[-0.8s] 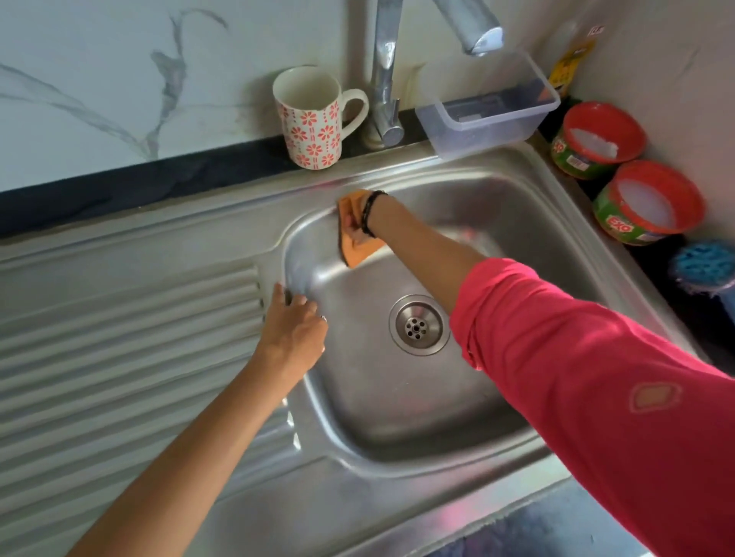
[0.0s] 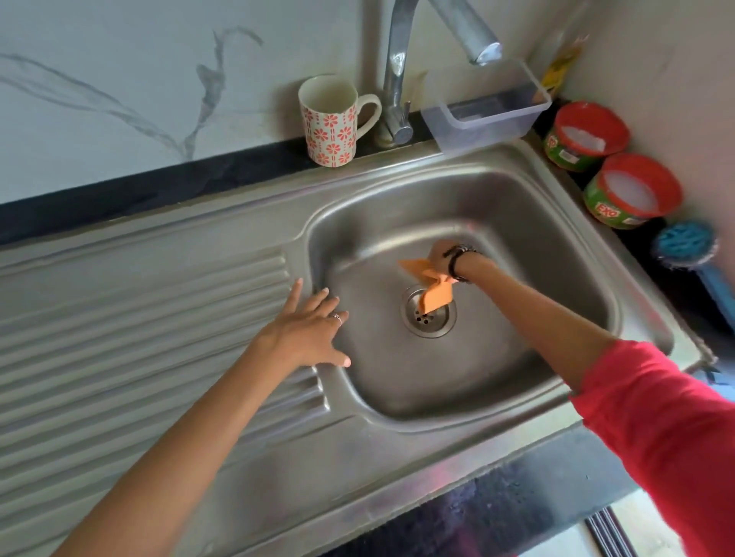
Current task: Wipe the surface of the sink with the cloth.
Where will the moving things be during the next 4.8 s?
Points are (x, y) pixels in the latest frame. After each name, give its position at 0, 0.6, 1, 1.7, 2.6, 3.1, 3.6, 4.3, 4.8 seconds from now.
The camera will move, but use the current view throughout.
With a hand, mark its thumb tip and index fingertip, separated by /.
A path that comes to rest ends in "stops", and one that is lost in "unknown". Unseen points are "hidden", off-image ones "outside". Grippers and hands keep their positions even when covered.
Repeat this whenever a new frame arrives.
orange cleaning cloth: (432, 284) (471, 247) (449, 252) (377, 313) hidden hidden (457, 370) (525, 356) (431, 393)
left hand: (350, 358)/(347, 304) (344, 379)/(342, 325) (345, 373)/(344, 325) (333, 375)/(356, 347) unknown
right hand: (423, 267)/(428, 275) (440, 258)/(479, 248) (445, 262)/(451, 240) (387, 314)/(375, 312) unknown

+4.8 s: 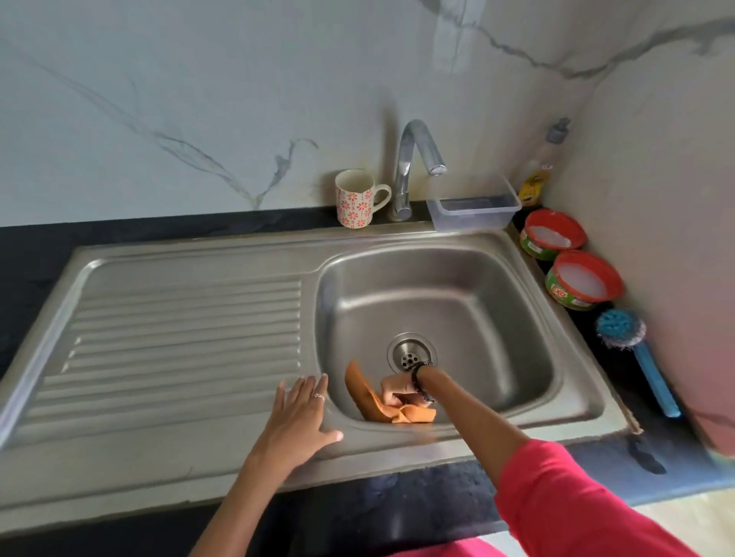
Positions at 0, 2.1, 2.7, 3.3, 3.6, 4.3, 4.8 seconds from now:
orange cleaning cloth: (381, 402) (454, 219) (464, 203) stops
blue dish brush: (639, 353) (639, 353) (639, 353) (639, 353) (639, 353) (639, 353) (634, 316)
left hand: (343, 424)/(324, 364) (437, 215)/(425, 213) (469, 180)/(465, 194) (531, 301)/(541, 303) (581, 369)/(581, 366) (603, 376)/(593, 343) (577, 342)/(562, 309)
right hand: (398, 411)/(399, 399) (488, 189)/(483, 196) (493, 172)/(484, 177) (567, 297)/(553, 297) (629, 360)/(610, 357) (641, 387)/(667, 380) (646, 361)/(664, 360)

